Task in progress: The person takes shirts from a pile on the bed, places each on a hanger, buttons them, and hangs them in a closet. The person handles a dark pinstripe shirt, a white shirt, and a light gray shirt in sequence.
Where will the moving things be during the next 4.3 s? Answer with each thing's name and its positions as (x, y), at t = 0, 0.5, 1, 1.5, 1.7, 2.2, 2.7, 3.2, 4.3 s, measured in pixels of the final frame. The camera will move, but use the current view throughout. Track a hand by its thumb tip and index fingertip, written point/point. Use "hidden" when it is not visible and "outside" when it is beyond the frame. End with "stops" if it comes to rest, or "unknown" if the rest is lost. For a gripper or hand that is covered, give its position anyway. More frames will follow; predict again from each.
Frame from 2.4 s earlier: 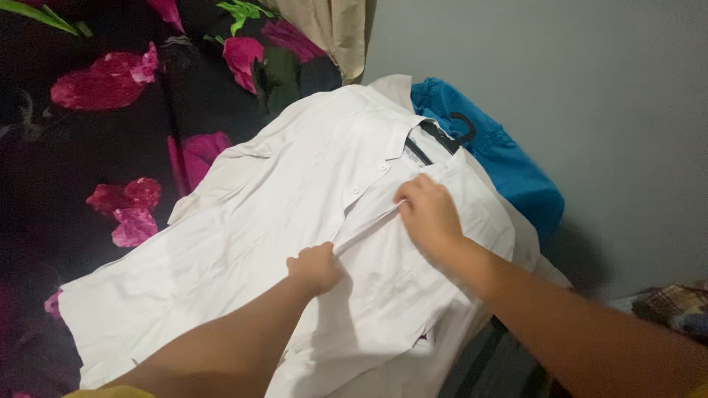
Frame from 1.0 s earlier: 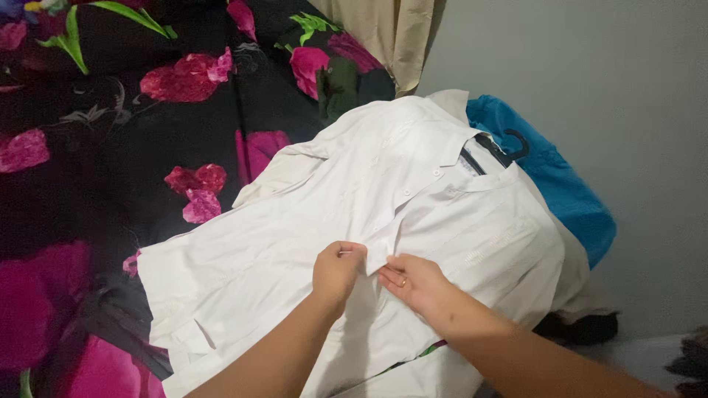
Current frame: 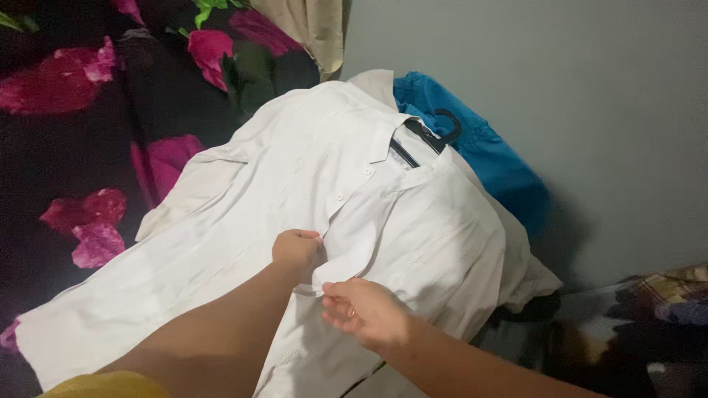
white button-up shirt: (310, 249) (307, 249) (307, 263) (297, 262) (295, 264) (287, 259) (285, 260) (292, 251) (304, 247)
left hand: (319, 242)/(317, 240) (313, 243)/(309, 243) (305, 245)/(302, 244) (301, 233)/(303, 239) (300, 231)/(300, 241) (290, 225)/(286, 238) (286, 231)/(274, 234) (291, 234)/(283, 227) (300, 268)/(324, 261)
right hand: (330, 288)/(331, 289) (330, 281)/(337, 293) (324, 249)/(322, 252) (308, 236)/(314, 237) (302, 239)/(310, 239) (297, 241)/(301, 238) (297, 236)/(296, 236) (330, 199)/(339, 196) (335, 225)/(342, 233)

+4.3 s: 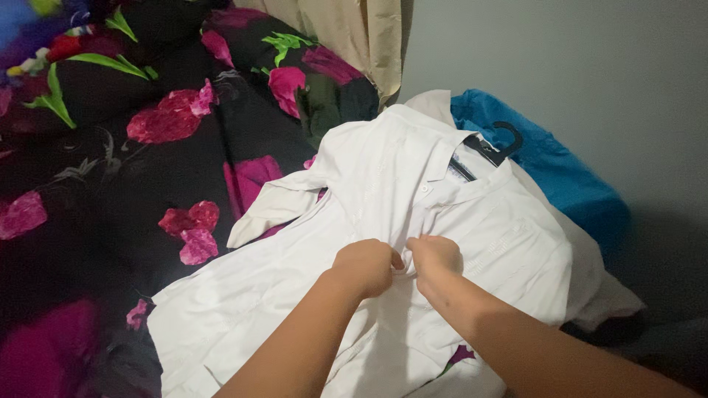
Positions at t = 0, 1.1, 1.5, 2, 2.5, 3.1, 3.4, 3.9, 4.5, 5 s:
left hand: (377, 274)/(398, 270) (393, 223)/(399, 216) (390, 220)/(387, 224) (411, 220)/(404, 219) (417, 219)/(417, 223) (403, 214)/(400, 209) (412, 232)/(407, 219) (415, 205)/(414, 206) (426, 210)/(422, 211) (430, 223)/(423, 222)
right hand: (407, 238)/(413, 247) (419, 241)/(421, 239) (421, 243)/(421, 242) (423, 225)/(418, 224) (421, 224)/(424, 225) (426, 212)/(426, 213) (415, 205)/(450, 200) (443, 229)/(443, 228) (447, 232)/(443, 234) (444, 222)/(436, 224)

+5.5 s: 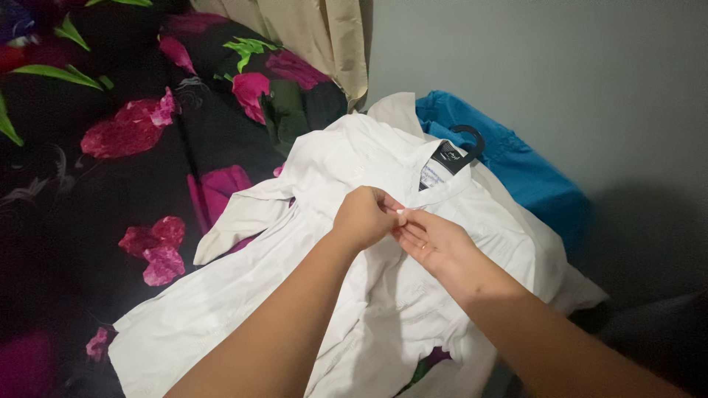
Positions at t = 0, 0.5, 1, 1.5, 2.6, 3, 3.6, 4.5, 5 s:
white button-up shirt: (354, 256) (349, 254) (344, 256) (340, 257) (342, 256) (346, 258) (341, 258) (341, 255) (330, 255)
black plastic hanger: (450, 157) (450, 157) (450, 157) (450, 157) (450, 157) (450, 157) (450, 157) (428, 145) (259, 133)
left hand: (401, 220)/(395, 216) (393, 217)/(403, 213) (397, 210)/(402, 213) (403, 200)/(401, 208) (390, 195)/(385, 199) (395, 189)/(383, 199) (388, 194)/(390, 199) (361, 226)/(345, 203) (305, 186)/(195, 151)
right hand: (408, 214)/(403, 213) (404, 214)/(405, 212) (401, 218)/(408, 218) (408, 207)/(410, 205) (393, 211)/(399, 210) (395, 208)/(399, 208) (397, 204)/(402, 203) (444, 193)/(458, 187) (368, 148)/(366, 141)

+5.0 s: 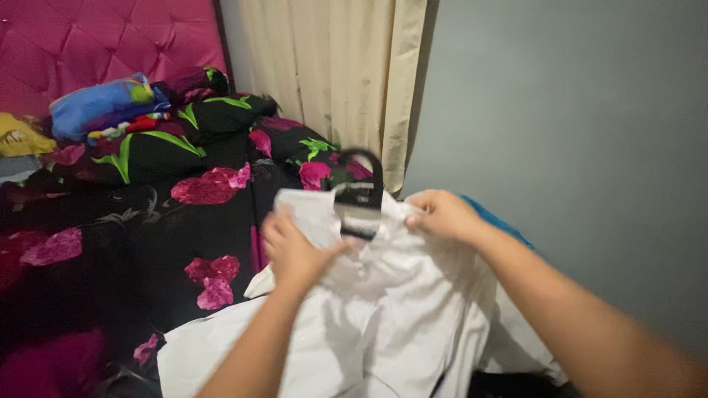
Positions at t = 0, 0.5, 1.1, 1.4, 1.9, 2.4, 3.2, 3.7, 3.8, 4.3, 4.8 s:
white button-up shirt: (365, 310) (415, 231) (570, 197) (554, 285) (623, 338) outside hidden hidden hidden hidden hidden
black plastic hanger: (360, 196) (480, 36) outside (630, 120) (693, 182) outside hidden hidden hidden hidden hidden
left hand: (355, 245)/(277, 203) (376, 234)/(371, 218) (459, 204)/(438, 191) (483, 277)/(446, 261) (575, 301)/(523, 250) outside unknown
right hand: (409, 222)/(407, 216) (525, 97)/(522, 85) outside (671, 167)/(662, 170) outside outside unknown

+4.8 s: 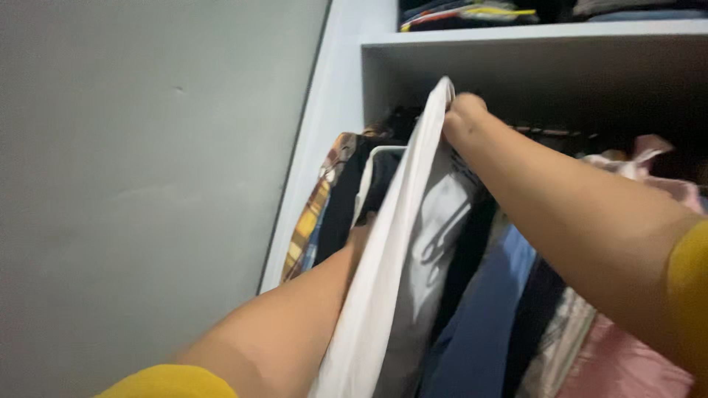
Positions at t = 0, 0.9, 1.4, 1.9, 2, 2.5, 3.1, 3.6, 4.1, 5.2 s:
white button-up shirt: (398, 260) (440, 255) (412, 283) (400, 286) (401, 285) (323, 382) hidden hidden hidden hidden
left hand: (385, 201)/(400, 218) (434, 327)/(430, 303) (354, 391)/(358, 368) outside outside outside unknown
right hand: (443, 84)/(435, 104) (436, 225)/(434, 253) (436, 248)/(442, 259) (350, 282)/(368, 243) (346, 298)/(370, 258) outside/(66, 375) unknown

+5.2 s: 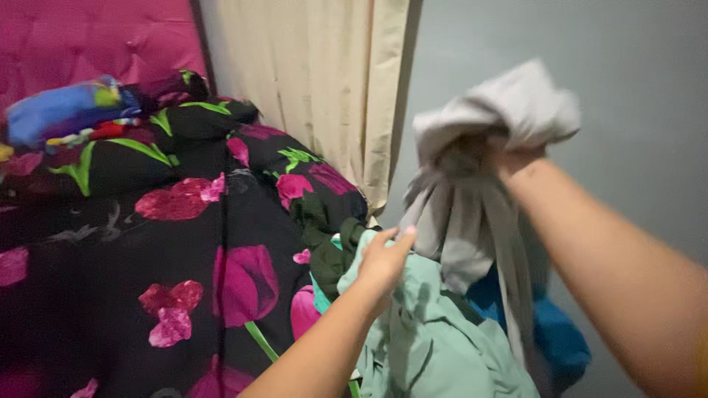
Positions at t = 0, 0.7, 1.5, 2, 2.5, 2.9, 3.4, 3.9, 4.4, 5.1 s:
light gray shirt with dark buttons: (481, 177) (239, 263) (257, 333) (260, 342) (264, 361) (261, 370) (274, 365) (258, 373) (257, 371) (248, 370)
left hand: (412, 229)/(394, 228) (182, 221)/(205, 236) (190, 291)/(178, 291) (249, 250)/(242, 242) (266, 254)/(272, 243) (278, 258)/(272, 253) (274, 251)/(282, 254) (254, 249)/(264, 249) (265, 248)/(279, 253) (258, 246)/(270, 245)
right hand: (456, 205)/(463, 210) (281, 178)/(312, 139) (324, 215)/(316, 224) (276, 189)/(290, 220) (290, 239)/(266, 223) (297, 243)/(292, 238) (283, 244)/(278, 237) (264, 258)/(268, 248) (274, 250)/(279, 253) (269, 249)/(271, 248)

